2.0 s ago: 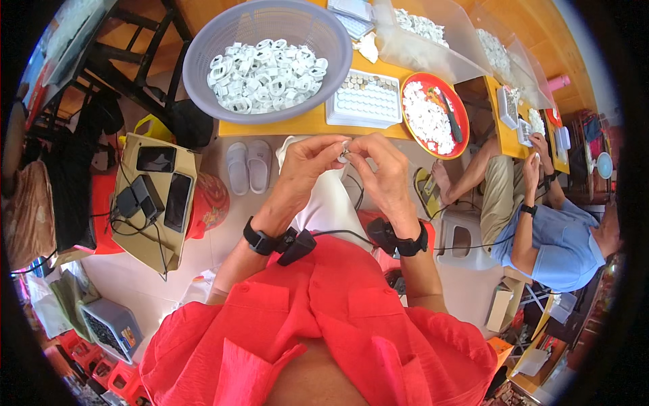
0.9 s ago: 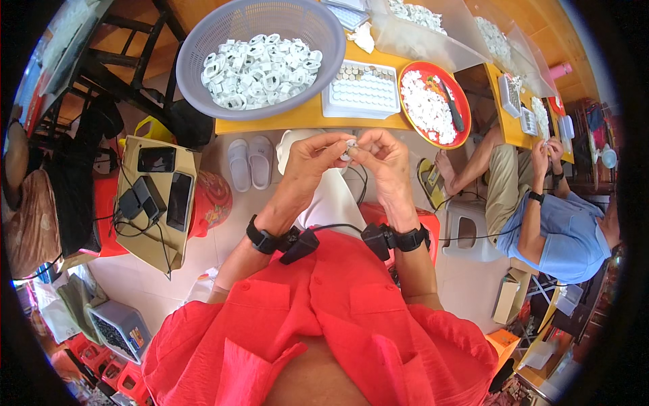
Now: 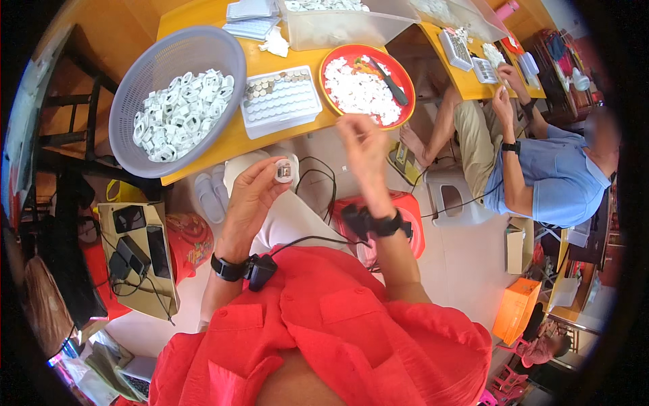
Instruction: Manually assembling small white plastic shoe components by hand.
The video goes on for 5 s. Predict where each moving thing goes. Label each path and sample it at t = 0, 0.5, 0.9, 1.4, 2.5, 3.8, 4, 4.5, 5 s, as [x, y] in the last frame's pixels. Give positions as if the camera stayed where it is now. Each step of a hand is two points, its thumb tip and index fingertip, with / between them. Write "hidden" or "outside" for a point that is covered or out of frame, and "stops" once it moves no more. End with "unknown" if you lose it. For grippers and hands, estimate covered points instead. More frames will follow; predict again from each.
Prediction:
round white plastic light housing: [284, 172] [289, 174] [287, 176] [280, 179] [281, 178] [288, 179] stops
small white plastic cover: hidden hidden hidden [377, 103] [283, 182] [287, 184] stops
left hand: [269, 168]/[281, 159] [275, 169]/[286, 162] [274, 172]/[285, 165] [266, 176]/[277, 167] [269, 168]/[282, 161] [279, 171]/[289, 162] stops
right hand: [341, 125]/[341, 123] [373, 121]/[376, 117] [371, 119]/[374, 116] [376, 103]/[376, 100] [295, 181]/[288, 172] [299, 180]/[295, 170] stops

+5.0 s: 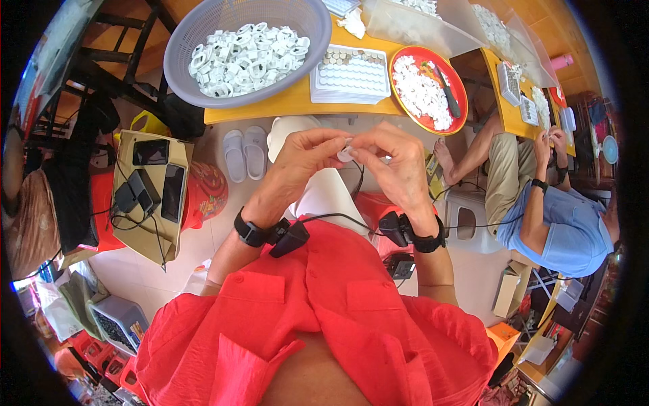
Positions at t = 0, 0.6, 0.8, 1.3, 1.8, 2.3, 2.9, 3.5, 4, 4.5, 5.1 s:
left hand: [340, 141]/[348, 135] [339, 141]/[348, 137] [339, 144]/[348, 139] [347, 148]/[352, 142] [348, 148]/[350, 143] [340, 151]/[344, 146] [339, 156]/[343, 152] [345, 162]/[348, 155] [344, 160]/[348, 153] [344, 163]/[354, 144] [332, 154]/[343, 137]
right hand: [358, 152]/[357, 143] [357, 154]/[357, 145] [357, 154]/[355, 148] [356, 155]/[358, 140] [355, 154]/[356, 146] [347, 154]/[350, 151] [344, 158]/[349, 157] [351, 162]/[354, 159] [349, 166]/[355, 159] [358, 160]/[359, 149] [349, 148]/[346, 137]

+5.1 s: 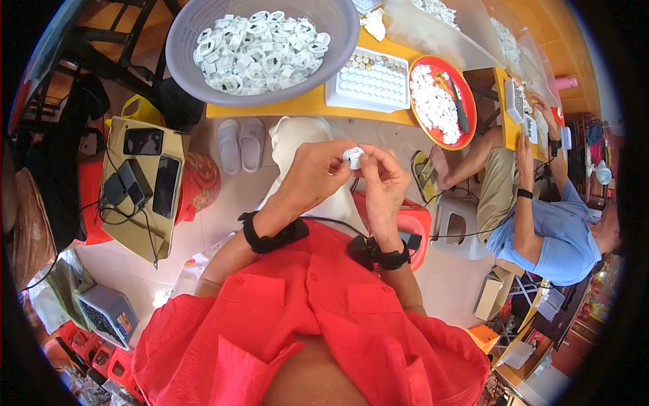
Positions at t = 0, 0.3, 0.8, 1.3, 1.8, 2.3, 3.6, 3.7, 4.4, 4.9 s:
round white plastic light housing: [354, 157] [356, 161] [357, 157] [349, 148] [406, 94] hidden hidden hidden hidden hidden
round white plastic light housing: hidden hidden hidden hidden hidden hidden [353, 124] [349, 139] [336, 145] [331, 142]
left hand: [345, 162]/[359, 146] [346, 166]/[354, 155] [348, 163]/[356, 148] [344, 153]/[349, 141] [346, 162]/[348, 149] [343, 166]/[346, 163] [319, 114]/[340, 107] [328, 124]/[346, 117] [321, 135]/[336, 130] [316, 134]/[331, 129]
right hand: [363, 157]/[361, 146] [364, 162]/[361, 152] [367, 159]/[364, 152] [356, 154]/[357, 146] [421, 92]/[418, 87] [336, 30]/[334, 21] [361, 122]/[356, 112] [361, 135]/[356, 124] [382, 85]/[383, 79] [371, 70]/[370, 67]

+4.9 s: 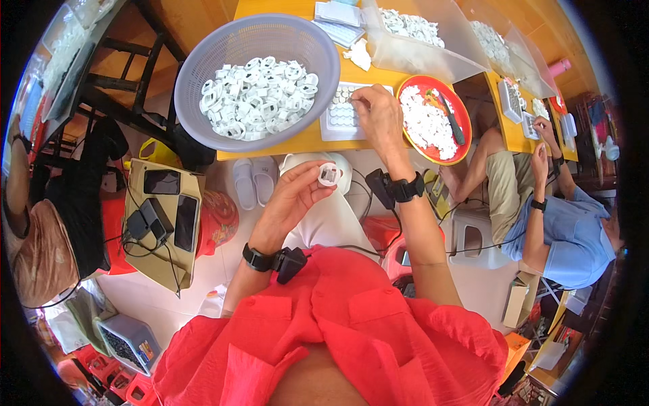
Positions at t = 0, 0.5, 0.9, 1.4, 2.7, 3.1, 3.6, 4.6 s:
round white plastic light housing: [329, 175] [334, 170] [342, 169] [342, 171] [327, 173] [329, 173] [342, 177] [343, 178]
silver button cell battery: hidden [359, 126] [348, 169] hidden [329, 173] [332, 173] hidden hidden
silver button cell battery: hidden hidden hidden hidden hidden [356, 140] [346, 175] [343, 178]
left hand: [314, 169]/[328, 162] [316, 163]/[332, 157] [330, 166]/[340, 157] [334, 174]/[339, 164] [312, 169]/[323, 161] [313, 169]/[325, 162] [331, 175]/[340, 166] [333, 174]/[342, 166]
right hand: [360, 101]/[359, 99] [364, 133]/[364, 126] [355, 173]/[358, 166] [348, 185]/[344, 179] [367, 96]/[365, 94] [361, 141]/[360, 137] [353, 180]/[357, 172] [351, 180]/[351, 174]

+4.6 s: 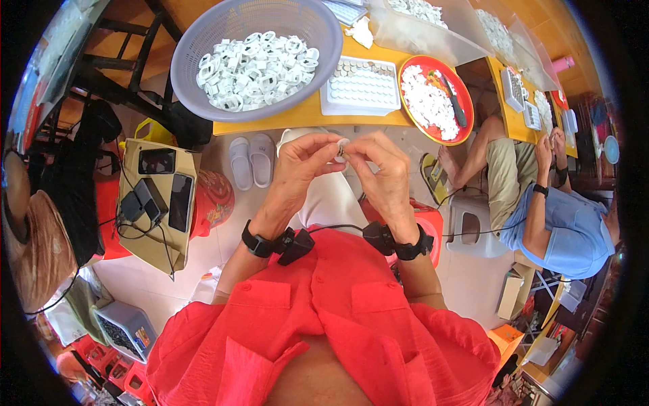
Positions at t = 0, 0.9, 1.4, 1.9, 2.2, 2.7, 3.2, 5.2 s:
round white plastic light housing: [343, 151] [349, 157] [352, 163] [351, 163] [352, 163] [350, 166] [346, 164] [353, 172]
silver button cell battery: [343, 151] [350, 156] [353, 162] [352, 162] [353, 162] [350, 165] hidden [353, 172]
left hand: [332, 147]/[341, 140] [342, 153]/[350, 145] [347, 161]/[355, 156] [347, 161]/[354, 154] [347, 162]/[355, 153] [341, 161]/[351, 155] [341, 160]/[348, 155] [344, 164]/[351, 163]
right hand: [351, 154]/[351, 148] [355, 161]/[358, 155] [358, 169]/[362, 160] [354, 166]/[355, 157] [358, 162]/[358, 154] [355, 163]/[356, 157] [351, 161]/[355, 153] [428, 106]/[428, 102]

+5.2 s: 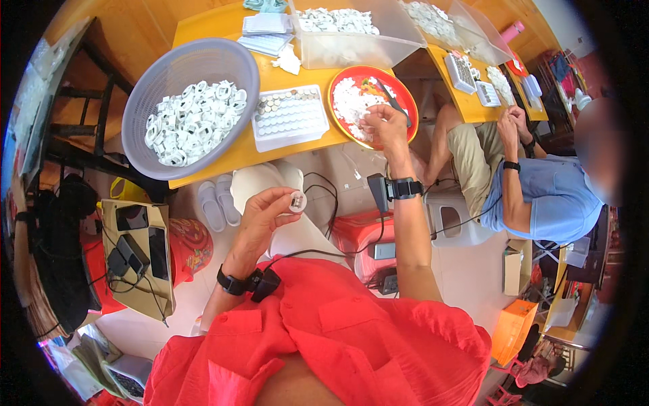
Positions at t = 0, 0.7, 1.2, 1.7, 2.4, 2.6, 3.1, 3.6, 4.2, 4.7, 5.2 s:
round white plastic light housing: [297, 201] [286, 199] [280, 198] [274, 199] [280, 204] [283, 200] [289, 199] [292, 202] [290, 200] [294, 200] [298, 202]
small white plastic cover: [364, 121] [324, 138] [297, 183] [276, 201] [279, 207] [282, 205] [288, 201] hidden hidden hidden hidden
silver button cell battery: [297, 201] [286, 199] [280, 198] hidden hidden hidden hidden hidden hidden hidden hidden
left hand: [286, 196]/[294, 193] [272, 195]/[282, 190] [265, 194]/[275, 187] [263, 195]/[272, 184] [272, 199]/[281, 189] [276, 197]/[285, 188] [280, 197]/[287, 188] [290, 201]/[293, 192] [285, 196]/[289, 189] [289, 206]/[290, 186] [289, 210]/[293, 194]
right hand: [367, 117]/[367, 112] [332, 139]/[328, 131] [304, 183]/[299, 169] [285, 201]/[277, 191] [290, 203]/[285, 196] [291, 201]/[287, 196] [296, 202]/[298, 192] [298, 201]/[299, 197] [296, 198]/[299, 194] [300, 194]/[298, 191] [303, 196]/[302, 193]

